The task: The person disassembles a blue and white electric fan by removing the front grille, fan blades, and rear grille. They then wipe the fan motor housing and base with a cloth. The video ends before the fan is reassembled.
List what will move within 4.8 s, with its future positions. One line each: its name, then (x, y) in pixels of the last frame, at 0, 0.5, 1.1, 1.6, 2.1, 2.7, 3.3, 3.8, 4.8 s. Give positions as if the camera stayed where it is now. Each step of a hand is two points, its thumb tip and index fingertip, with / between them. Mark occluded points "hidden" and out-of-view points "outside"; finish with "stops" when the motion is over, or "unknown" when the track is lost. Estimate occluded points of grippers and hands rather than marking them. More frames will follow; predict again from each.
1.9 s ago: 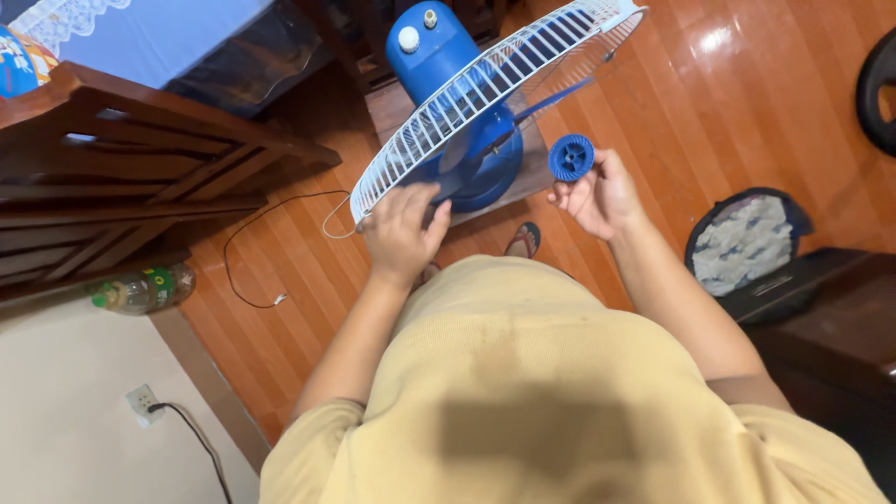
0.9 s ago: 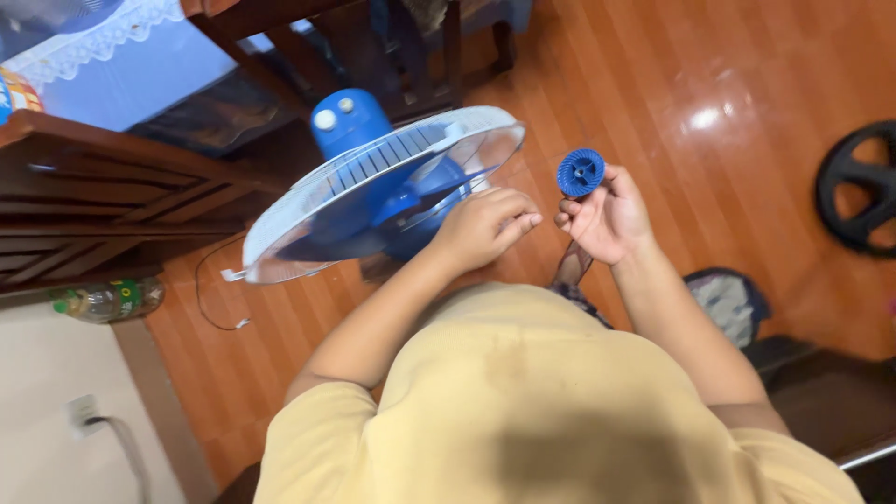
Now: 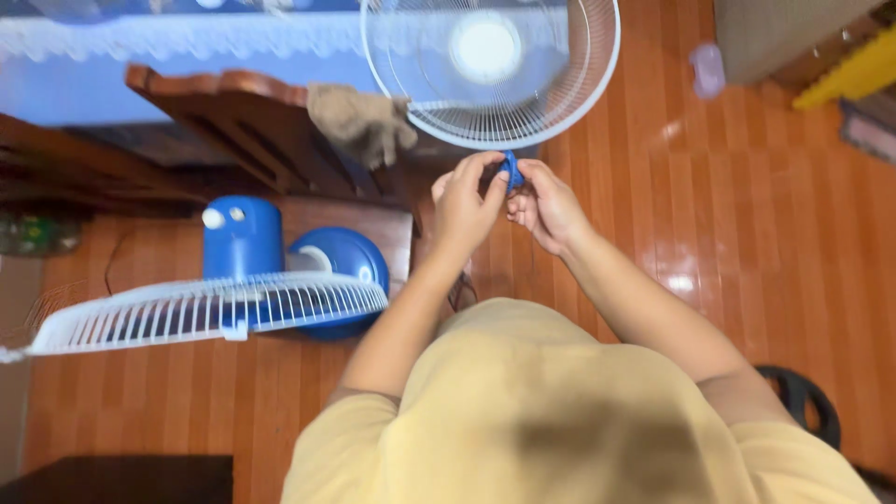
blue round blade cap: (511, 172) (485, 127) (471, 125) (514, 50) (514, 50) (514, 50) (514, 50) (514, 50) hidden
blue three-blade fan propeller: (259, 311) (259, 311) (259, 311) (259, 311) (259, 311) (259, 311) (237, 272) (229, 276) (233, 304)
left hand: (503, 171)/(498, 152) (477, 140)/(466, 102) (480, 155)/(456, 123) (457, 291)/(429, 276) (284, 373)/(257, 352) (185, 330)/(169, 319) (246, 314)/(230, 278) (246, 298)/(228, 262) (226, 329)/(245, 269)
right hand: (527, 159)/(514, 163) (488, 120)/(488, 95) (482, 125)/(464, 105) (460, 281)/(439, 269) (277, 340)/(265, 325) (237, 322)/(248, 270) (252, 310)/(271, 276) (252, 296)/(273, 268) (257, 321)/(272, 296)

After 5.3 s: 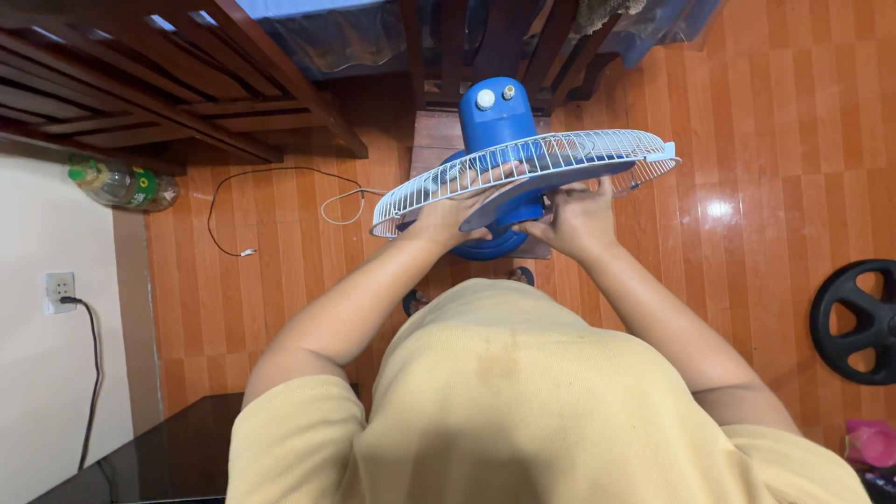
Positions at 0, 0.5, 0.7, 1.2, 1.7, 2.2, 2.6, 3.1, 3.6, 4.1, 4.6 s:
blue three-blade fan propeller: (521, 204) (519, 205) (525, 214) (591, 251) (757, 246) (808, 185) (777, 12) outside outside outside outside
left hand: (484, 242)/(520, 175) (472, 219)/(514, 179) (475, 243)/(499, 179) (516, 274)/(509, 213) (613, 248)/(589, 210) (742, 216)/(730, 213) (730, 68)/(727, 67) outside outside (709, 102)/(698, 81) (471, 247)/(466, 233)
right hand: (518, 228)/(545, 196) (517, 226)/(535, 195) (523, 238)/(546, 211) (592, 266)/(617, 250) (783, 260)/(768, 255) outside/(865, 202) (880, 81)/(857, 69) outside outside (723, 24)/(712, 24) (564, 188)/(566, 183)

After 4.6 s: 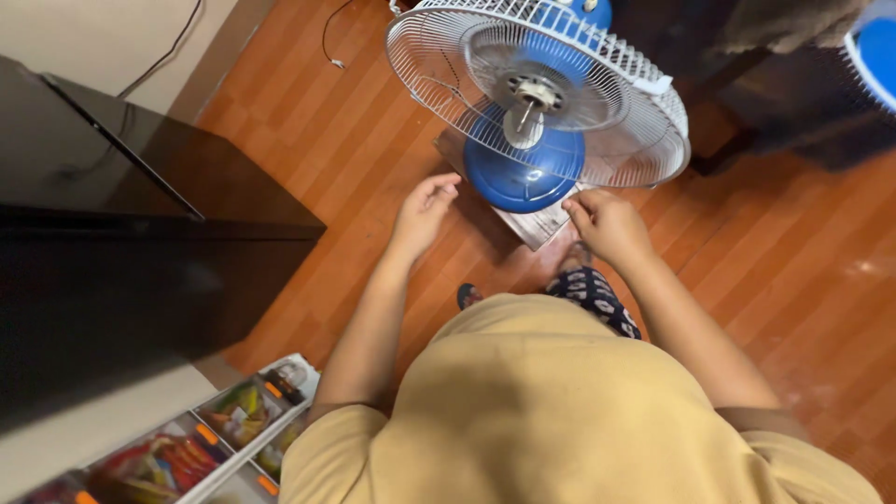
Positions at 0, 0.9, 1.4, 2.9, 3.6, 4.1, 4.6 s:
white rear fan grille: (536, 87) (536, 87) (576, 95) (602, 101) (582, 97) (561, 80) (570, 111)
white plastic lock nut: (536, 92) (547, 112) (566, 129) hidden hidden hidden (592, 156)
left hand: (451, 186)/(458, 175) (438, 79)/(400, 23) (449, 86)/(476, 36) (554, 95)/(602, 71) (537, 93)/(579, 66) (512, 78)/(533, 47) (509, 96)/(526, 73)
right hand: (568, 201)/(574, 201) (551, 123)/(547, 136) (561, 144)/(558, 152) (577, 134)/(569, 143) (581, 148)/(567, 146) (603, 164)/(584, 158) (592, 173)/(609, 182)

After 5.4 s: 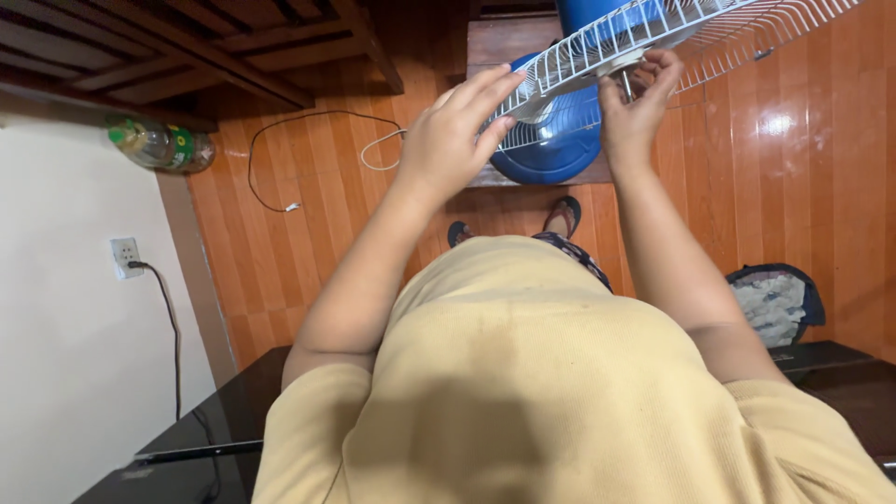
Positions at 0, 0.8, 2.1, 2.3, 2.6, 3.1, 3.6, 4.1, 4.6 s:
white rear fan grille: (630, 49) (615, 55) (726, 16) stops
white plastic lock nut: (624, 62) (633, 75) (788, 135) (876, 135) outside outside outside outside outside
left hand: (511, 122)/(521, 73) (519, 165)/(552, 134) (656, 160)/(682, 157) (810, 161)/(848, 144) outside outside outside outside outside
right hand: (608, 70)/(656, 49) (610, 72)/(643, 55) (865, 111)/(802, 99) outside outside outside outside outside (810, 55)/(762, 48)

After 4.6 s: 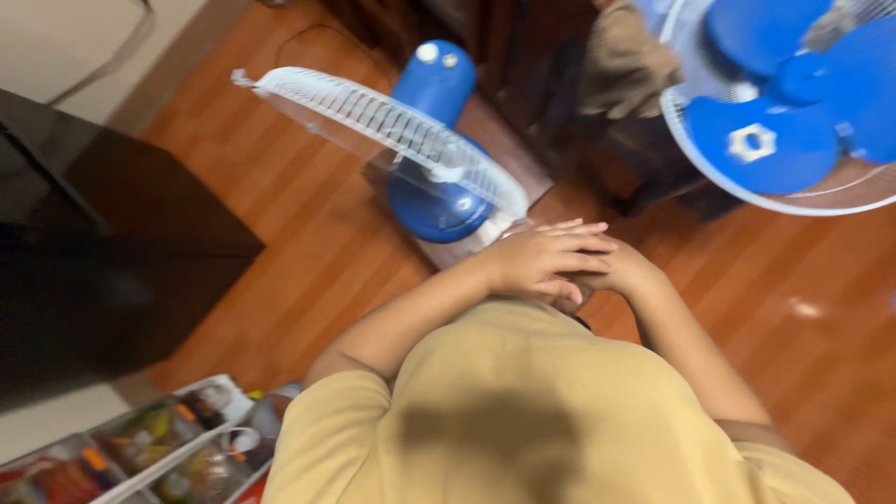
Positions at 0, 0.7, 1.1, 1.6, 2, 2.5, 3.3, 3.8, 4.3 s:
white rear fan grille: (389, 140) (389, 140) (429, 127) (437, 156) (468, 212) (656, 267) outside (865, 75) (875, 63)
left hand: (578, 298)/(607, 263) (302, 160)/(296, 145) (341, 112)/(344, 85) (346, 122)/(353, 105) (379, 172)/(391, 159) (507, 213)/(521, 217) (718, 110)/(712, 102) (705, 128)/(694, 73) (664, 149)/(665, 131)
right hand: (559, 285)/(544, 257) (477, 258)/(493, 252) (552, 217)/(559, 207) (542, 255)/(543, 247) (562, 308)/(566, 301) (738, 436)/(726, 390) outside (889, 202)/outside (810, 130)/(821, 113)

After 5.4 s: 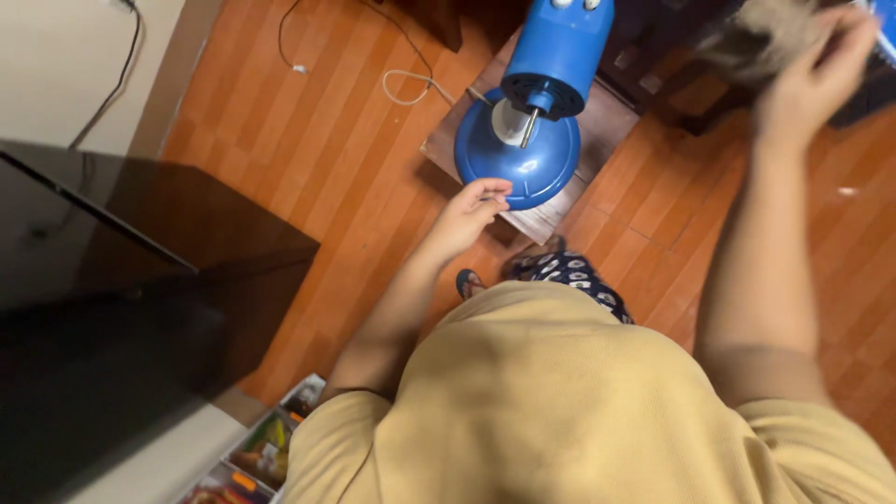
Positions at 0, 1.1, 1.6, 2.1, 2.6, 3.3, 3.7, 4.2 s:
brown cloth: (767, 35) (638, 155) (658, 98) (649, 100) (668, 105) (661, 100) (661, 100) (669, 103)
left hand: (499, 205)/(506, 190) (628, 109)/(604, 60) (627, 109)/(605, 61) (635, 111)/(617, 40) (636, 115)/(624, 43) (638, 115)/(617, 48) (640, 115)/(618, 49) (641, 105)/(619, 43)
right hand: (826, 27)/(834, 23) (640, 133)/(629, 134) (667, 95)/(675, 89) (665, 92)/(659, 96) (663, 97)/(664, 89) (676, 110)/(683, 89) (677, 97)/(675, 79) (671, 100)/(676, 84)

